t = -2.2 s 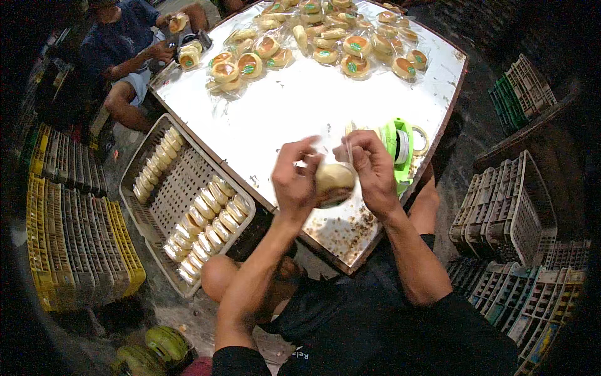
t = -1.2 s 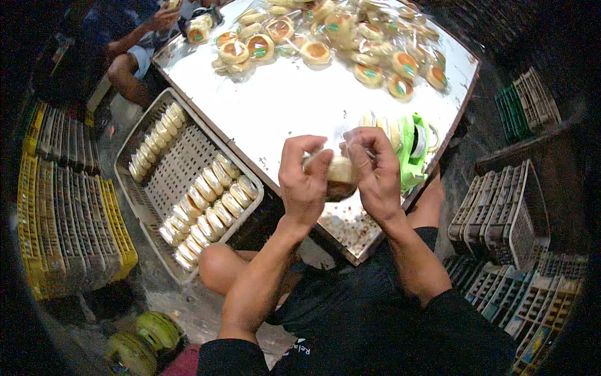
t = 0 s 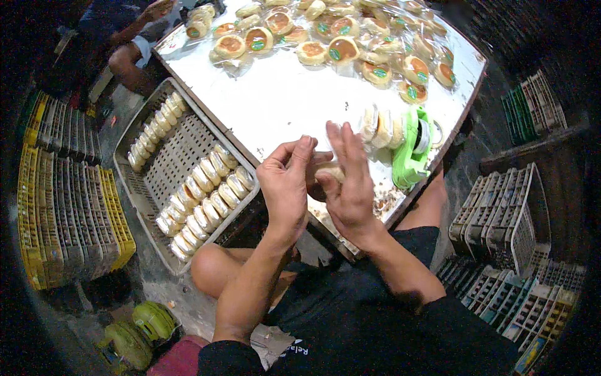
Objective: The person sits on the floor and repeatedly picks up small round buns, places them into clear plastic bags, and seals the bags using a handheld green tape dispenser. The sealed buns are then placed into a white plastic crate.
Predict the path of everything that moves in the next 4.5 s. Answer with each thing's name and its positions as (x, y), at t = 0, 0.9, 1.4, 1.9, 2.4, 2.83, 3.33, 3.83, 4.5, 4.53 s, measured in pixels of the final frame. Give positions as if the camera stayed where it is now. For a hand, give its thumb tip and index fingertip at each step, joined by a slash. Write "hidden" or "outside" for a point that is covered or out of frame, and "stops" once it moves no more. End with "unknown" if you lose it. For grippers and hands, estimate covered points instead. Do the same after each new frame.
round bun in clear bag: (325, 181) (331, 178) (328, 173) (333, 163) (356, 160) (374, 171) (377, 211) (384, 217) (342, 198) (346, 201)
left hand: (307, 140)/(316, 144) (325, 156)/(314, 147) (320, 149)/(306, 146) (325, 136)/(311, 136) (347, 129)/(332, 125) (375, 144)/(362, 135) (385, 187)/(376, 177) (388, 195)/(383, 183) (345, 173)/(342, 160) (351, 175)/(349, 162)
right hand: (320, 168)/(333, 130) (340, 160)/(346, 155) (418, 161)/(425, 161) (423, 146)/(424, 153) (413, 156)/(419, 159) (422, 157)/(426, 161) (406, 157)/(413, 158) (435, 154)/(430, 155) (421, 159)/(424, 150) (422, 158)/(426, 149)

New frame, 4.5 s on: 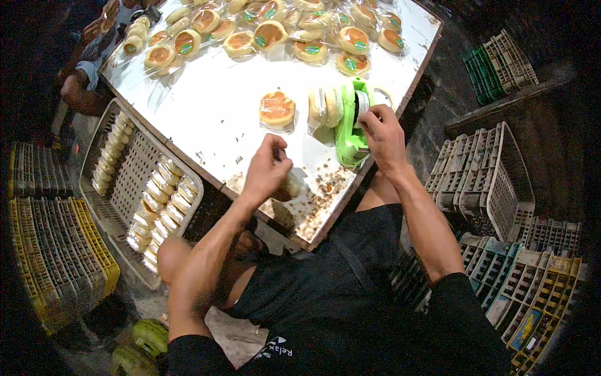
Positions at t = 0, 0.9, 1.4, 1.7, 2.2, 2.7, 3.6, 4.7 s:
round bun in clear bag: (285, 187) (290, 172) (290, 188) (286, 183) (289, 179) (282, 161) (275, 157) (242, 99)
round bun in clear bag: (277, 110) (277, 110) (277, 110) (277, 110) (277, 110) (277, 110) (277, 110) (252, 97)
left hand: (286, 159)/(282, 146) (295, 145)/(291, 134) (293, 163)/(289, 153) (289, 159)/(285, 149) (293, 153)/(288, 143) (287, 134)/(282, 124) (268, 131)/(255, 116) (259, 101)/(247, 95)
right hand: (364, 128)/(366, 117) (354, 183)/(349, 171) (365, 194)/(370, 187) (357, 162)/(347, 166) (357, 160)/(353, 171) (414, 118)/(421, 116) (346, 154)/(340, 161) (296, 100)/(293, 87)

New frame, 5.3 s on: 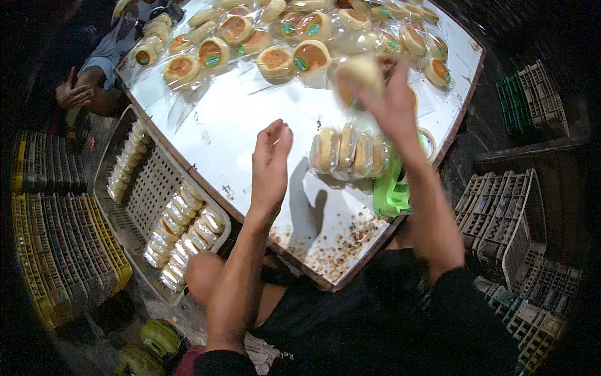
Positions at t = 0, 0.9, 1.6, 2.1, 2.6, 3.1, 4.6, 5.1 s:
round bun in clear bag: (359, 81) (309, 230) (311, 272) (288, 243) (303, 257) (312, 235) (283, 153) (312, 144)
round bun in clear bag: (407, 102) (407, 102) (407, 102) (407, 102) (407, 102) (407, 102) (407, 102) (390, 61)
left hand: (283, 129)/(285, 126) (221, 224)/(226, 189) (261, 200)/(266, 203) (268, 204)/(276, 201) (292, 222)/(243, 174) (300, 218)/(289, 218) (303, 156)/(290, 137) (277, 121)/(270, 113)
right hand: (354, 82)/(379, 65) (373, 190)/(350, 189) (386, 218)/(372, 208) (278, 249)/(294, 206) (316, 224)/(311, 220) (329, 216)/(332, 211) (359, 145)/(360, 129) (392, 66)/(412, 57)

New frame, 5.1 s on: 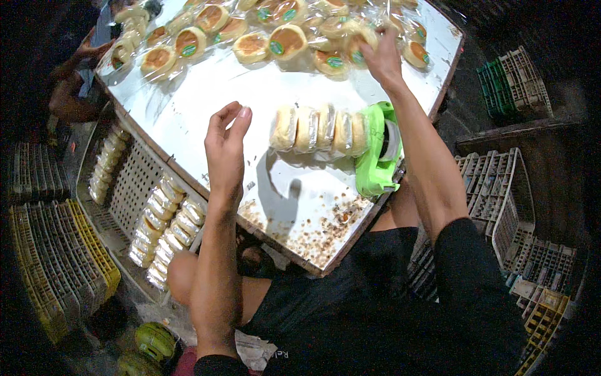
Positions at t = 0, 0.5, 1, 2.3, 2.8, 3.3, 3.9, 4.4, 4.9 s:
round bun in clear bag: (360, 42) (285, 204) (311, 240) (299, 238) (302, 215) (295, 204) (283, 212) (235, 131) (262, 131)
round bun in clear bag: (287, 42) (287, 42) (287, 42) (287, 42) (287, 42) (287, 42) (287, 42) (287, 42) (251, 47)
left hand: (245, 105)/(239, 101) (242, 180)/(248, 181) (289, 201)/(287, 187) (279, 206)/(225, 160) (306, 213)/(298, 213) (274, 184)/(258, 178) (270, 188)/(249, 183) (250, 131)/(237, 117) (192, 132)/(190, 124)
right hand: (361, 46)/(381, 37) (346, 158)/(337, 154) (337, 197)/(344, 179) (301, 209)/(295, 201) (324, 211)/(331, 208) (386, 165)/(389, 170) (291, 209)/(291, 196) (274, 108)/(277, 96) (258, 47)/(290, 33)

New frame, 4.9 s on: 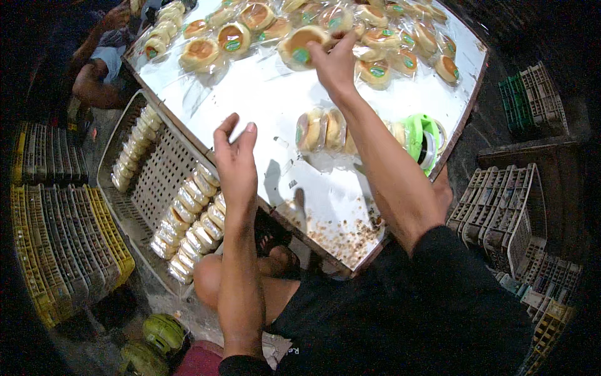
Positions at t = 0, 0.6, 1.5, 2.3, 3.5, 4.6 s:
round bun in clear bag: (303, 48) (362, 226) (333, 254) (332, 222) (334, 208) (342, 204)
left hand: (247, 123)/(240, 116) (323, 178)/(324, 176) (292, 230)/(271, 200) (332, 204)/(320, 176) (316, 185)/(301, 185) (341, 176)/(328, 169)
right hand: (312, 49)/(341, 39) (424, 184)/(414, 178) (402, 202)/(383, 195) (346, 212)/(350, 201) (425, 178)/(426, 184) (425, 172)/(425, 177)

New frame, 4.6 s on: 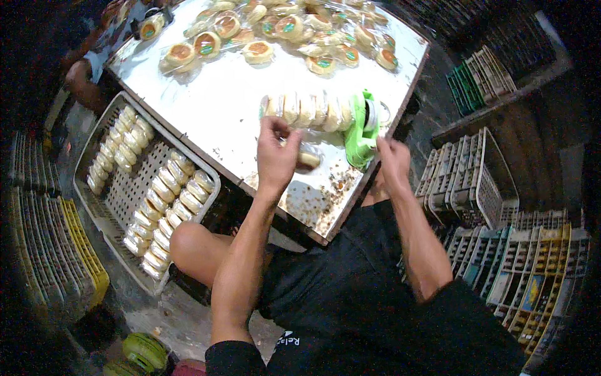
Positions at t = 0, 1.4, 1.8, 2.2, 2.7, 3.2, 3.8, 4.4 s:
round bun in clear bag: (302, 159) (257, 112) stops
round bun in clear bag: (258, 52) (264, 48) (252, 120) (301, 157) (300, 153) (278, 158) (288, 154) (291, 147)
left hand: (299, 132)/(288, 128) (239, 104)/(224, 109) (221, 106)/(221, 106) (249, 116)/(251, 119) (276, 117)/(280, 121) (261, 131)/(220, 106) (272, 135)/(261, 141) (274, 124)/(265, 127)
right hand: (375, 137)/(377, 145) (259, 58)/(266, 43) (269, 99)/(270, 92) (334, 96)/(328, 95) (296, 146)/(304, 109) (282, 143)/(274, 129) (312, 126)/(316, 114) (375, 153)/(373, 158)

